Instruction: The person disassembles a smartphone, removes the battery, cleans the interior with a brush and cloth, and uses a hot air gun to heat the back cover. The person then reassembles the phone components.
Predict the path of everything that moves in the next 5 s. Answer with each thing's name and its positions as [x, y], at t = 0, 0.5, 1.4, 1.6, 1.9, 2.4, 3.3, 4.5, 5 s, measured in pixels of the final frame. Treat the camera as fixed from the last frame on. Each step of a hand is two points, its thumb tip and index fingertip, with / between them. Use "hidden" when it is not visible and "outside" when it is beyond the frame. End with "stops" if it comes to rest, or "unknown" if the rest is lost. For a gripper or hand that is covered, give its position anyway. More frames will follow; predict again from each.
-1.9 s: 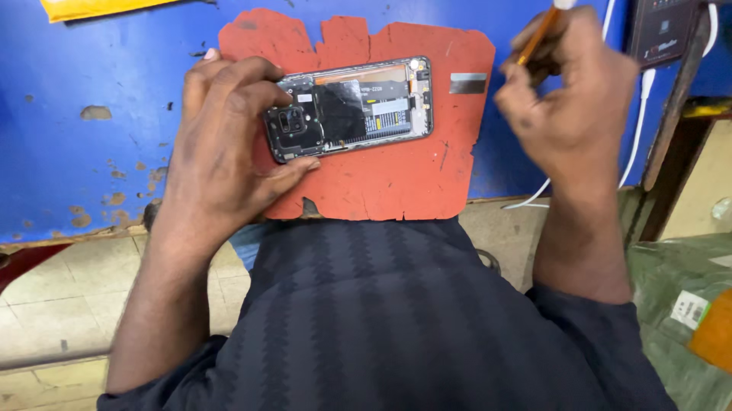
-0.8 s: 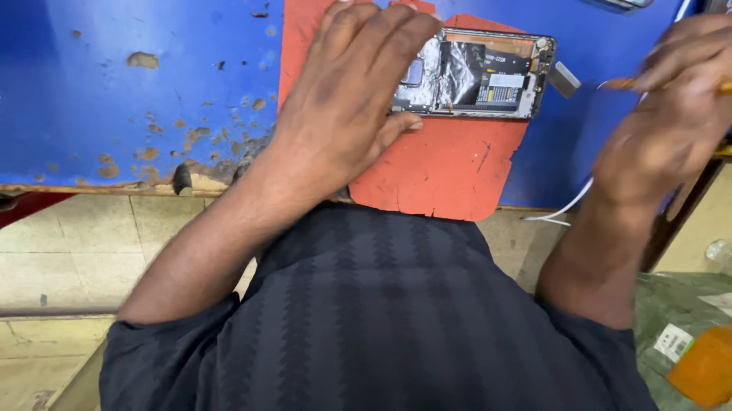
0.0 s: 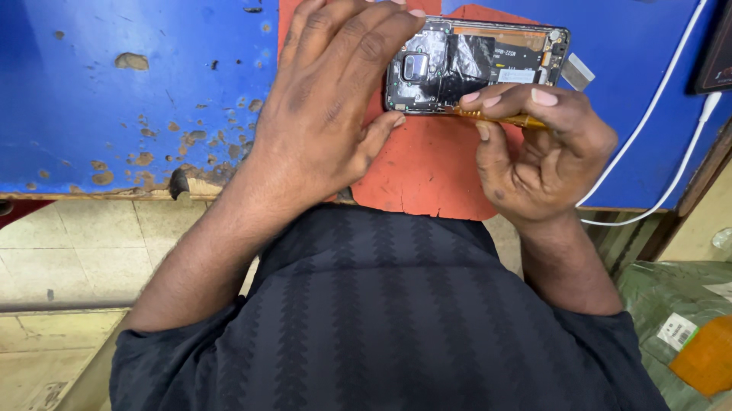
orange precision screwdriver: [515, 119] [479, 114] [469, 114] [468, 114] [468, 114] [469, 114] [474, 113] [476, 80] [507, 63]
left hand: [400, 119]/[405, 26] [385, 135]/[402, 104] [387, 143]/[417, 109] [365, 153]/[397, 110] [378, 147]/[416, 110] [380, 97]/[392, 73] [410, 74]/[422, 60] [420, 6]/[424, 5] [432, 0]/outside
right hand: [484, 118]/[539, 94] [471, 115]/[484, 118] [462, 111]/[471, 124] [473, 111]/[478, 108] [478, 94]/[481, 101] [480, 108]/[487, 110] [480, 113]/[504, 98] [473, 111]/[494, 83] [537, 49]/[523, 43]

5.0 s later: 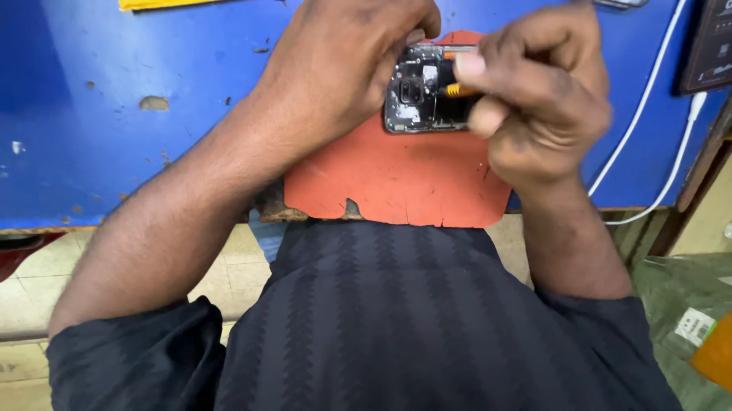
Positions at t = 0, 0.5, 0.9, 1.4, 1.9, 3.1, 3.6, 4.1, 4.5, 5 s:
orange precision screwdriver: [464, 89] [481, 91] [494, 92] [512, 94] [519, 54] [482, 54] [491, 51] [500, 48] [481, 56] [524, 37]
left hand: [402, 41]/[420, 30] [411, 58]/[418, 50] [417, 73]/[415, 56] [424, 86]/[424, 71] [424, 38]/[411, 39] [421, 32]/[426, 17] [413, 17]/[422, 9] [406, 16]/[416, 10] [406, 21]/[412, 13] [421, 52]/[420, 42]
right hand: [488, 76]/[475, 72] [490, 80]/[489, 62] [488, 78]/[483, 68] [507, 81]/[536, 44] [498, 49]/[541, 0] [505, 51]/[486, 23] [494, 44]/[492, 26] [493, 45]/[504, 9] [496, 44]/[502, 15] [505, 26]/outside

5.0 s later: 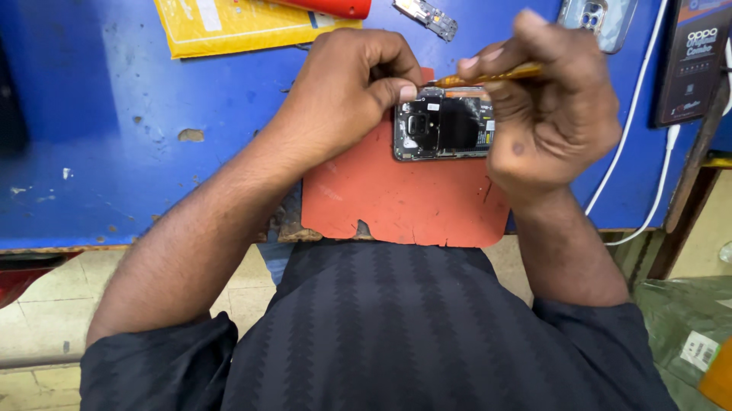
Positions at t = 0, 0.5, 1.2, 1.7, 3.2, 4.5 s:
orange precision screwdriver: [498, 75] [478, 76] [444, 82] [444, 82] [482, 73] hidden
left hand: [415, 89]/[414, 81] [386, 61]/[401, 64] [398, 67]/[404, 62] [399, 65]/[409, 65] [397, 82]/[398, 80] [385, 70]/[394, 66]
right hand: [482, 67]/[515, 27] [458, 73]/[478, 35] [447, 82]/[438, 59] [461, 77]/[439, 53] [463, 72]/[487, 24] [439, 80]/[417, 65]

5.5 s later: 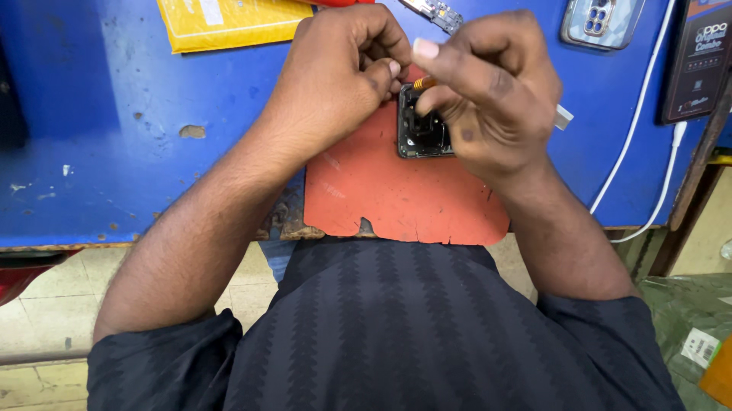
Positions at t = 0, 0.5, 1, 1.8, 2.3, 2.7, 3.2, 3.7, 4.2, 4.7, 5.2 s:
orange precision screwdriver: [424, 83] [477, 68] [462, 91] [435, 80] [450, 83] [462, 85] [477, 88] [482, 93] [441, 107] [443, 103] [446, 101]
left hand: [391, 66]/[400, 57] [401, 88]/[422, 74] [386, 62]/[407, 54] [397, 67]/[407, 58] [399, 68]/[409, 61] [399, 67]/[407, 63] [395, 76]/[410, 65] [395, 71]/[414, 64] [392, 66]/[410, 59] [388, 67]/[410, 62] [386, 62]/[409, 61]
right hand: [419, 84]/[428, 47] [465, 74]/[500, 20] [441, 91]/[458, 47] [458, 104]/[428, 92] [466, 117]/[427, 97] [450, 95]/[423, 84] [458, 85]/[483, 44] [473, 84]/[500, 43] [446, 108]/[439, 116] [444, 106]/[435, 99] [461, 100]/[446, 86]

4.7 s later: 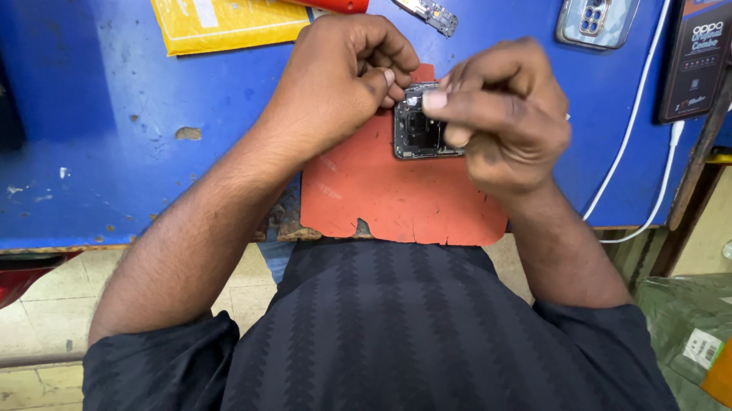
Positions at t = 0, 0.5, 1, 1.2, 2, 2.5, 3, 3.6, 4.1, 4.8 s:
orange precision screwdriver: [442, 107] [444, 104] [446, 101] [447, 102] [431, 133] hidden hidden hidden hidden [490, 108]
left hand: [386, 71]/[409, 66] [384, 66]/[408, 65] [381, 70]/[407, 68] [381, 70]/[405, 66] [395, 80]/[408, 74] [390, 77]/[407, 70] [396, 73]/[410, 70] [402, 71]/[410, 70] [398, 70]/[410, 71] [411, 118]/[431, 103]
right hand: [442, 110]/[434, 103] [460, 104]/[444, 90] [463, 94]/[448, 81] [454, 101]/[450, 77] [447, 124]/[459, 101] [422, 154]/[415, 153] [445, 146]/[413, 136] [441, 154]/[420, 129] [436, 125]/[417, 123] [478, 108]/[514, 74]

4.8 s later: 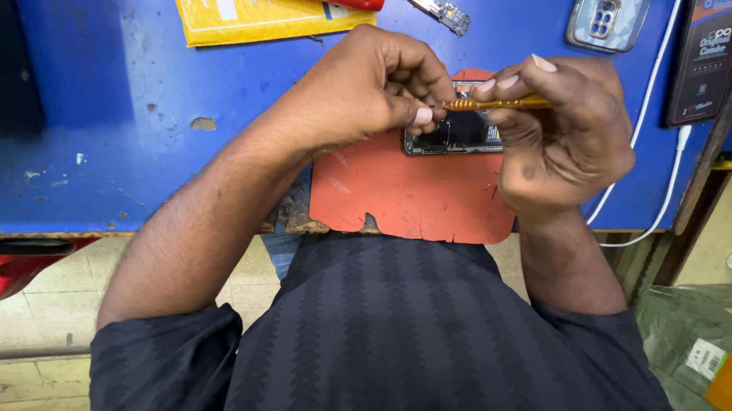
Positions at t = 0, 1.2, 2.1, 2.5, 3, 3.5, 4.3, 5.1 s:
orange precision screwdriver: [509, 103] hidden [442, 128] [450, 130] [522, 91] [440, 144] hidden hidden
left hand: [424, 113]/[445, 98] [405, 62]/[423, 62] [412, 59]/[424, 63] [409, 62]/[425, 65] [427, 98]/[444, 87] [412, 70]/[426, 63] stops
right hand: [496, 102]/[535, 68] [459, 152]/[440, 127] [463, 127]/[447, 113] [464, 121]/[463, 109] [504, 93]/[550, 54] [441, 141]/[452, 120] [438, 178]/[417, 157] [454, 148]/[422, 141]

